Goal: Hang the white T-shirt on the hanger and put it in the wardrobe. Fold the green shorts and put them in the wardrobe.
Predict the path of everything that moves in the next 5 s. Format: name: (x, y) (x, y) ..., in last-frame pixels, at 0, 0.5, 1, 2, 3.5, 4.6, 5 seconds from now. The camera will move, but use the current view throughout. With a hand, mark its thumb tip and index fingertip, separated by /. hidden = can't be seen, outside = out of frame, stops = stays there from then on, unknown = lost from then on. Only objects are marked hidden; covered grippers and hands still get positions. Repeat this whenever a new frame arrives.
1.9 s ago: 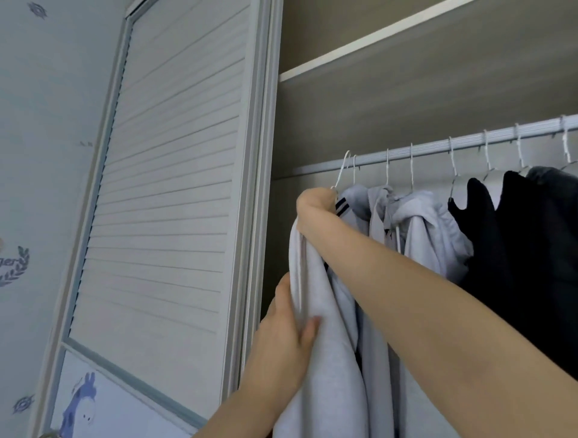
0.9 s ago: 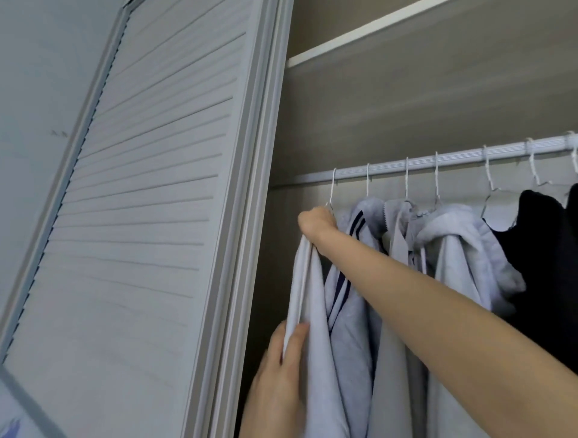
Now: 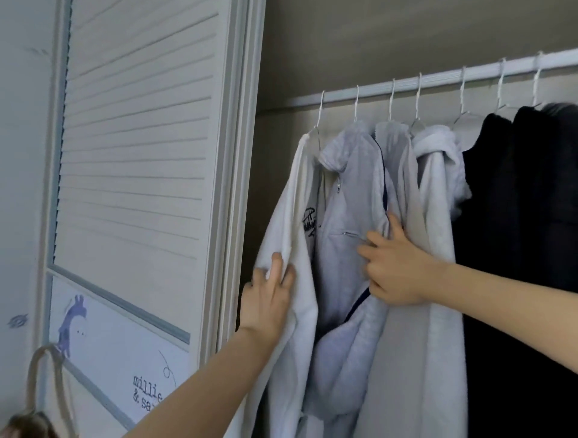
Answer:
white long-sleeved shirt: (289, 280) (272, 359) outside hidden hidden hidden hidden
left hand: (281, 296)/(288, 259) (233, 409)/(253, 362) unknown
right hand: (375, 281)/(385, 275) (319, 372)/(310, 354) unknown

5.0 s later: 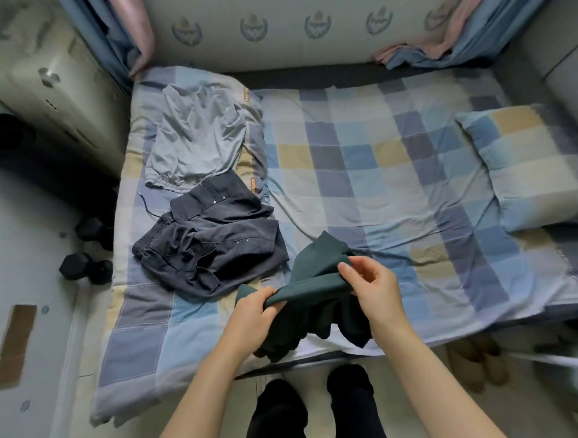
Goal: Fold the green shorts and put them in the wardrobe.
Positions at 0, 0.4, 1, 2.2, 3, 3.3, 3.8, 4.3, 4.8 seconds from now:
green shorts: (312, 294) (435, 290) (470, 262) outside (406, 283) (416, 263) (465, 252) (518, 249) (551, 253)
left hand: (282, 298)/(284, 305) (431, 232)/(436, 233) (444, 208)/(441, 205) outside (393, 219)/(313, 202) (306, 249)/(320, 252) (346, 188)/(337, 186) (374, 210)/(401, 213) (438, 262)/(434, 254)
right hand: (341, 264)/(338, 263) (479, 242)/(468, 234) (516, 265)/(523, 274) outside (540, 226)/(513, 229) (556, 261)/(531, 256) outside outside outside

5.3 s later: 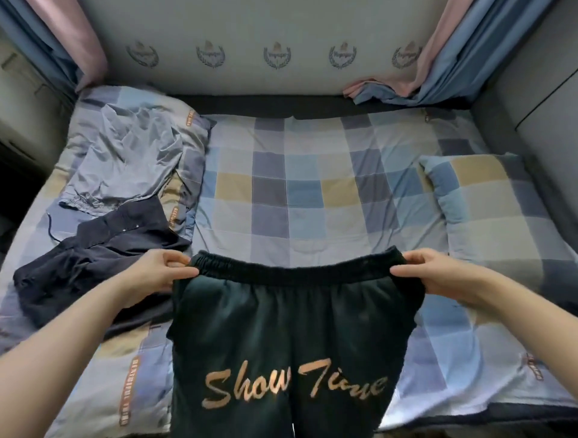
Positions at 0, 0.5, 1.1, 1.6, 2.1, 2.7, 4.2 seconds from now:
green shorts: (293, 352) (284, 323) (286, 280) (284, 279) (284, 283) (288, 284) (270, 285)
left hand: (200, 275)/(195, 268) (225, 261)/(227, 258) (219, 319)/(209, 309) (202, 343)/(198, 343) (261, 368)/(270, 343) (282, 365)/(295, 354) (304, 326)/(301, 331)
right hand: (392, 272)/(381, 275) (333, 253)/(333, 256) (317, 304)/(317, 297) (285, 350)/(294, 354) (342, 358)/(352, 360) (376, 323)/(381, 322) (321, 233)/(319, 230)

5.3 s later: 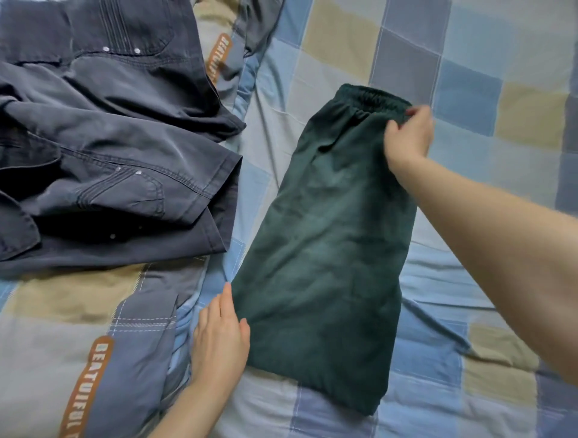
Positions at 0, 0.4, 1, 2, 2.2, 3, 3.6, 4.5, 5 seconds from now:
green shorts: (330, 248) (333, 246) (337, 242) (350, 252) (353, 251) (346, 252) (337, 245) (335, 243) (353, 224)
left hand: (240, 334)/(224, 295) (237, 283)/(236, 289) (238, 288)/(233, 305) (259, 331)/(256, 328) (254, 341)/(252, 340) (440, 371)/(399, 326) (343, 353)/(340, 349) (254, 284)/(287, 283) (274, 260)/(279, 278)
right hand: (397, 119)/(411, 111) (392, 240)/(388, 243) (397, 302)/(400, 314) (426, 380)/(427, 383) (394, 386)/(400, 391) (419, 320)/(428, 318) (394, 332)/(367, 312) (382, 327)/(355, 312) (414, 282)/(397, 293)

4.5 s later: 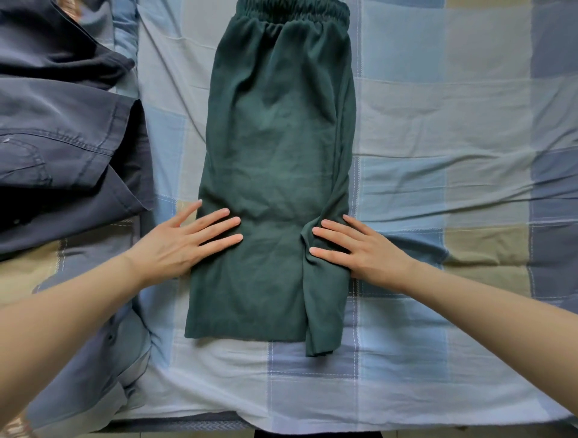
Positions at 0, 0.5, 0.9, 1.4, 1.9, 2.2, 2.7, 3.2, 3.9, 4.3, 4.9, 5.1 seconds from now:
green shorts: (275, 176) (286, 148) (288, 150) (286, 147) (288, 164) (306, 276) (296, 222) (298, 219) (305, 234) (357, 312) hidden hidden
left hand: (192, 239)/(234, 231) (205, 208)/(215, 226) (189, 242)/(204, 203) (187, 183)/(236, 169) (193, 184)/(239, 176) (226, 302)/(260, 290) (227, 260)/(219, 247) (248, 233)/(222, 208) (247, 243)/(219, 229) (272, 322)/(247, 284) unknown
right hand: (345, 254)/(314, 246) (366, 196)/(351, 213) (398, 217)/(385, 185) (380, 186)/(340, 170) (370, 188)/(343, 185) (391, 299)/(361, 287) (379, 227)/(376, 230) (361, 209)/(379, 196) (363, 224)/(391, 204) (440, 291)/(477, 233) unknown

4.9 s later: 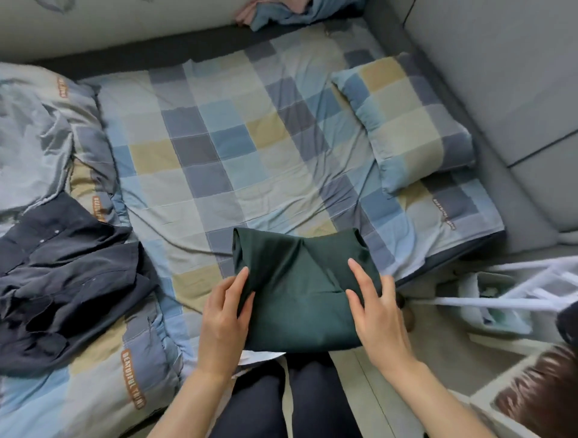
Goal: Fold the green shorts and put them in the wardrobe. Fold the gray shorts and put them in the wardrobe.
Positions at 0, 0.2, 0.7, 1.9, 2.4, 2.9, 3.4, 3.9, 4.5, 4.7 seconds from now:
green shorts: (303, 291) (345, 333) outside outside outside outside outside outside hidden hidden
left hand: (250, 294)/(243, 269) (282, 316)/(283, 285) outside outside outside outside outside outside outside outside
right hand: (346, 294)/(348, 260) (399, 352)/(417, 318) outside unknown

